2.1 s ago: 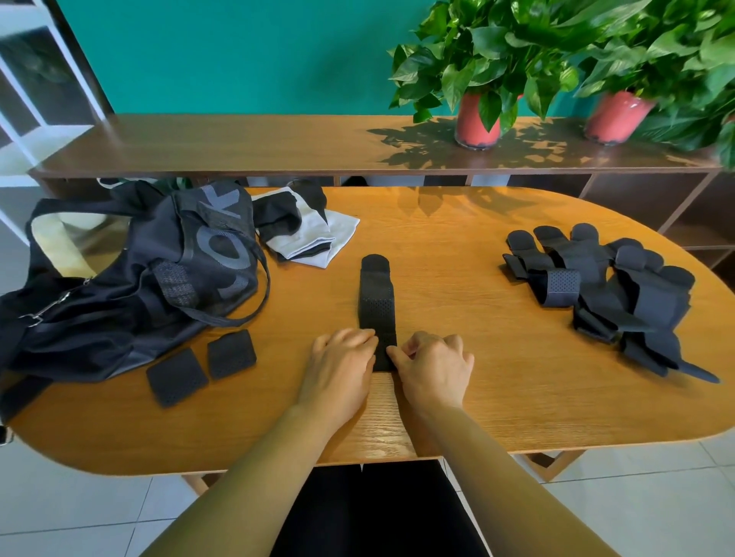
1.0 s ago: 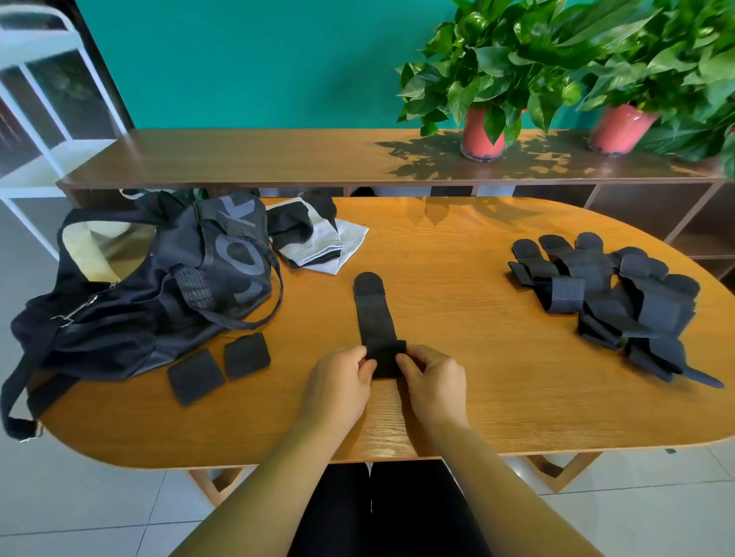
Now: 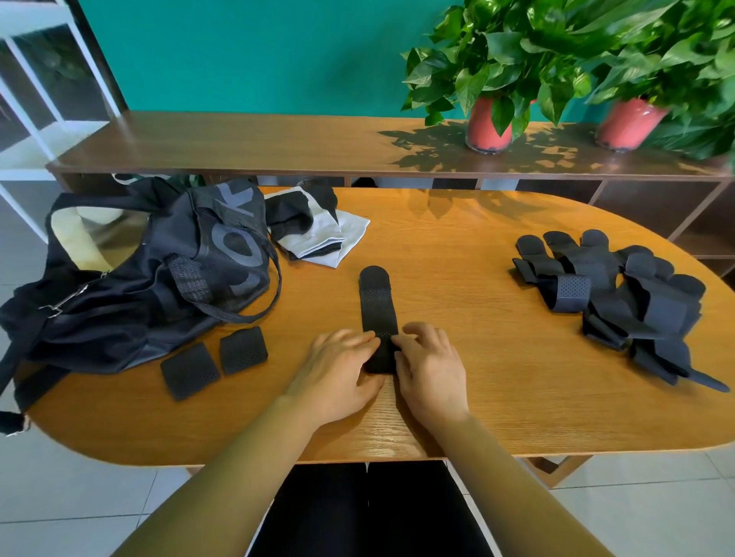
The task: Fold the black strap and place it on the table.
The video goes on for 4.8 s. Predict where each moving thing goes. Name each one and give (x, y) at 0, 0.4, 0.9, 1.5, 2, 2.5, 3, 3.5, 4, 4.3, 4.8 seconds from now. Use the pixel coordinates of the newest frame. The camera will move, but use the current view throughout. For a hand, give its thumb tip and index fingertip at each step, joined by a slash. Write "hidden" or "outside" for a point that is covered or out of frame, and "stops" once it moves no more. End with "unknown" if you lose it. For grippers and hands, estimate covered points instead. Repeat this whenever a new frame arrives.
black strap: (379, 322) (384, 334) (384, 332) (385, 333) (386, 351) (391, 356) (393, 357) (394, 354) (302, 335) (272, 329) (272, 328)
left hand: (386, 370)/(383, 327) (377, 365)/(387, 351) (371, 341)/(370, 365) (372, 349)/(373, 328) (388, 387)/(386, 350) (381, 367)/(371, 373) (382, 350)/(375, 367) (381, 352)/(391, 333) (270, 384)/(284, 359) (244, 360)/(260, 315) (277, 351)/(295, 305)
right hand: (401, 352)/(396, 343) (404, 378)/(393, 356) (401, 343)/(400, 344) (395, 351)/(397, 341) (403, 395)/(399, 354) (410, 377)/(408, 365) (412, 355)/(418, 342) (403, 376)/(392, 376) (322, 352)/(301, 332) (301, 351)/(274, 323) (324, 335)/(305, 315)

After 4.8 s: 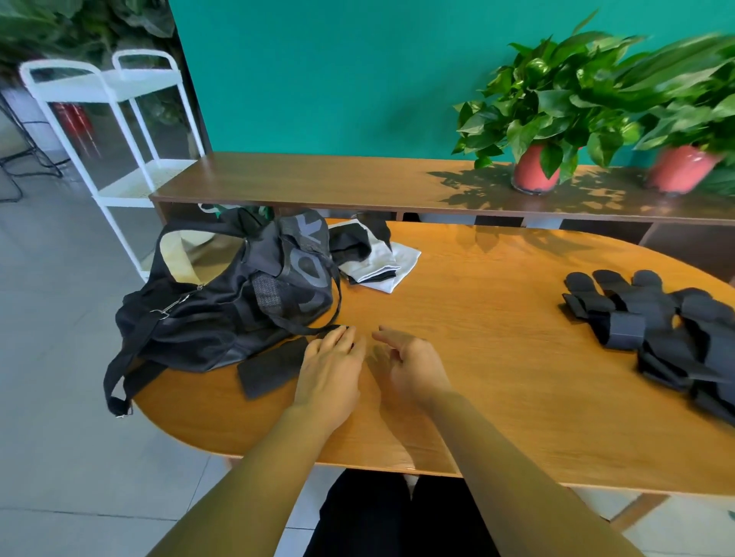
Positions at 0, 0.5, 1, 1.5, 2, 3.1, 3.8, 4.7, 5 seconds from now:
black strap: (614, 320) (614, 320) (620, 313) (570, 314) (487, 338) (485, 344) (479, 378) (475, 369) (466, 365)
left hand: (347, 363)/(364, 323) (485, 352)/(511, 323) (521, 334)/(551, 308) (487, 345)/(508, 315) (446, 337)/(452, 327) (488, 389)/(509, 389) (486, 416)/(490, 378) (482, 417)/(489, 379) (476, 416)/(480, 380)
right hand: (388, 352)/(371, 332) (573, 359)/(557, 330) (611, 324)/(649, 317) (572, 311)/(616, 291) (519, 358)/(549, 329) (496, 323)/(481, 322) (489, 383)/(484, 322) (470, 330)/(465, 304) (469, 330)/(462, 306)

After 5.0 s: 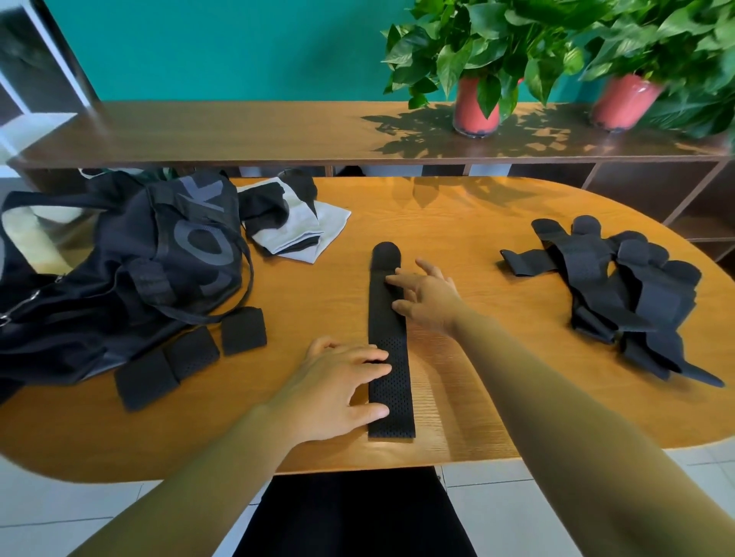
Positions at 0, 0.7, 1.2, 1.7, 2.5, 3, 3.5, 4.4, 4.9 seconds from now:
black strap: (389, 340) (380, 357) (380, 336) (381, 335) (375, 337) (371, 332) (369, 327) (358, 333) (359, 352)
left hand: (393, 401)/(401, 357) (376, 429)/(387, 385) (371, 364)/(364, 335) (379, 373)/(376, 346) (382, 404)/(381, 352) (369, 371)/(375, 357) (359, 355)/(350, 370) (362, 359)/(360, 329) (358, 404)/(364, 364)
right hand: (393, 300)/(386, 273) (402, 431)/(392, 387) (404, 373)/(402, 379) (396, 368)/(412, 382) (404, 398)/(396, 369) (392, 383)/(386, 367) (389, 357)/(392, 350) (382, 369)/(388, 378) (378, 416)/(374, 384)

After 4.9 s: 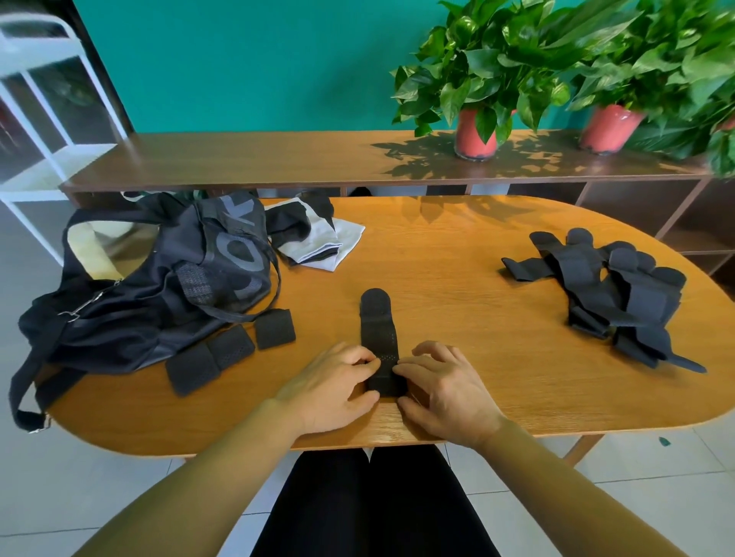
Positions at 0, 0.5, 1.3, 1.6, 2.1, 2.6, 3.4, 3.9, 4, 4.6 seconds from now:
black strap: (380, 342) (375, 328) (373, 329) (374, 340) (378, 342) (376, 343) (374, 341) (348, 342) (330, 332) (231, 342)
left hand: (380, 387)/(384, 354) (367, 350)/(367, 355) (369, 345)/(369, 320) (376, 372)/(374, 337) (380, 357)/(373, 347) (363, 334)/(356, 354) (364, 334)/(352, 312) (330, 336)/(328, 311) (307, 325)/(305, 303) (193, 341)/(201, 327)
right hand: (399, 396)/(394, 371) (395, 345)/(396, 335) (387, 339)/(396, 330) (394, 380)/(382, 354) (392, 353)/(388, 341) (387, 337)/(392, 340) (384, 337)/(395, 332) (358, 341)/(361, 335) (336, 335)/(339, 326) (251, 342)/(231, 325)

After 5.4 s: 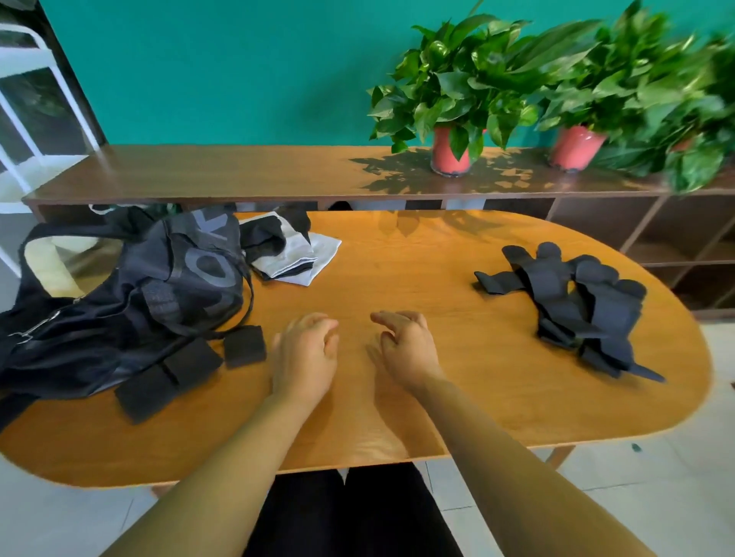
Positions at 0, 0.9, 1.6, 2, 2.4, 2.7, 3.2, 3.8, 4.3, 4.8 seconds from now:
black strap: (555, 297) (557, 288) (479, 308) (470, 319) (462, 320) (411, 333) (383, 337) (381, 341) (382, 336) (382, 325)
left hand: (330, 333)/(334, 321) (461, 301)/(464, 291) (418, 324)/(422, 314) (452, 335)/(457, 315) (455, 360)/(463, 336) (407, 382)/(412, 355) (378, 388)/(383, 363) (379, 386)/(382, 360) (380, 395)/(380, 355) (374, 347)/(363, 337)
right hand: (389, 337)/(372, 314) (555, 304)/(569, 298) (462, 318)/(495, 319) (499, 328)/(498, 310) (464, 327)/(452, 311) (410, 344)/(401, 322) (379, 310)/(374, 292) (400, 308)/(387, 289) (403, 403)/(389, 358) (395, 356)/(398, 352)

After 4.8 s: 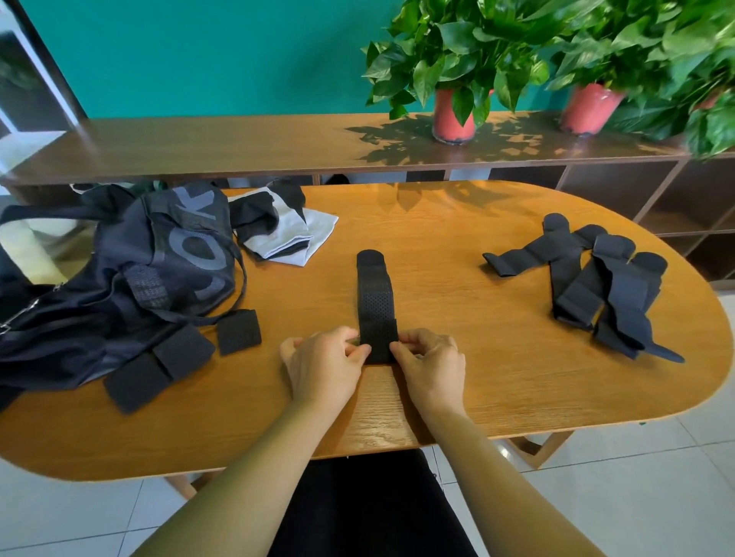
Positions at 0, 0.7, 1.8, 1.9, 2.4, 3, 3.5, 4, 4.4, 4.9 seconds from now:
black strap: (377, 308) (373, 310) (369, 311) (368, 311) (368, 316) (366, 316) (367, 320) (362, 322) (364, 333) (362, 332)
left hand: (369, 332)/(357, 320) (376, 350)/(381, 324) (356, 333)/(347, 308) (356, 336)/(348, 300) (362, 358)/(367, 321) (354, 330)/(341, 355) (356, 332)/(346, 347) (356, 341)/(361, 313) (358, 355)/(364, 336) (346, 331)/(334, 357)
right hand: (391, 340)/(395, 336) (392, 351)/(392, 339) (387, 330)/(390, 332) (387, 330)/(392, 325) (391, 357)/(383, 341) (387, 334)/(384, 333) (381, 340)/(386, 340) (383, 342)/(378, 333) (388, 363)/(379, 338) (381, 328)/(382, 335)

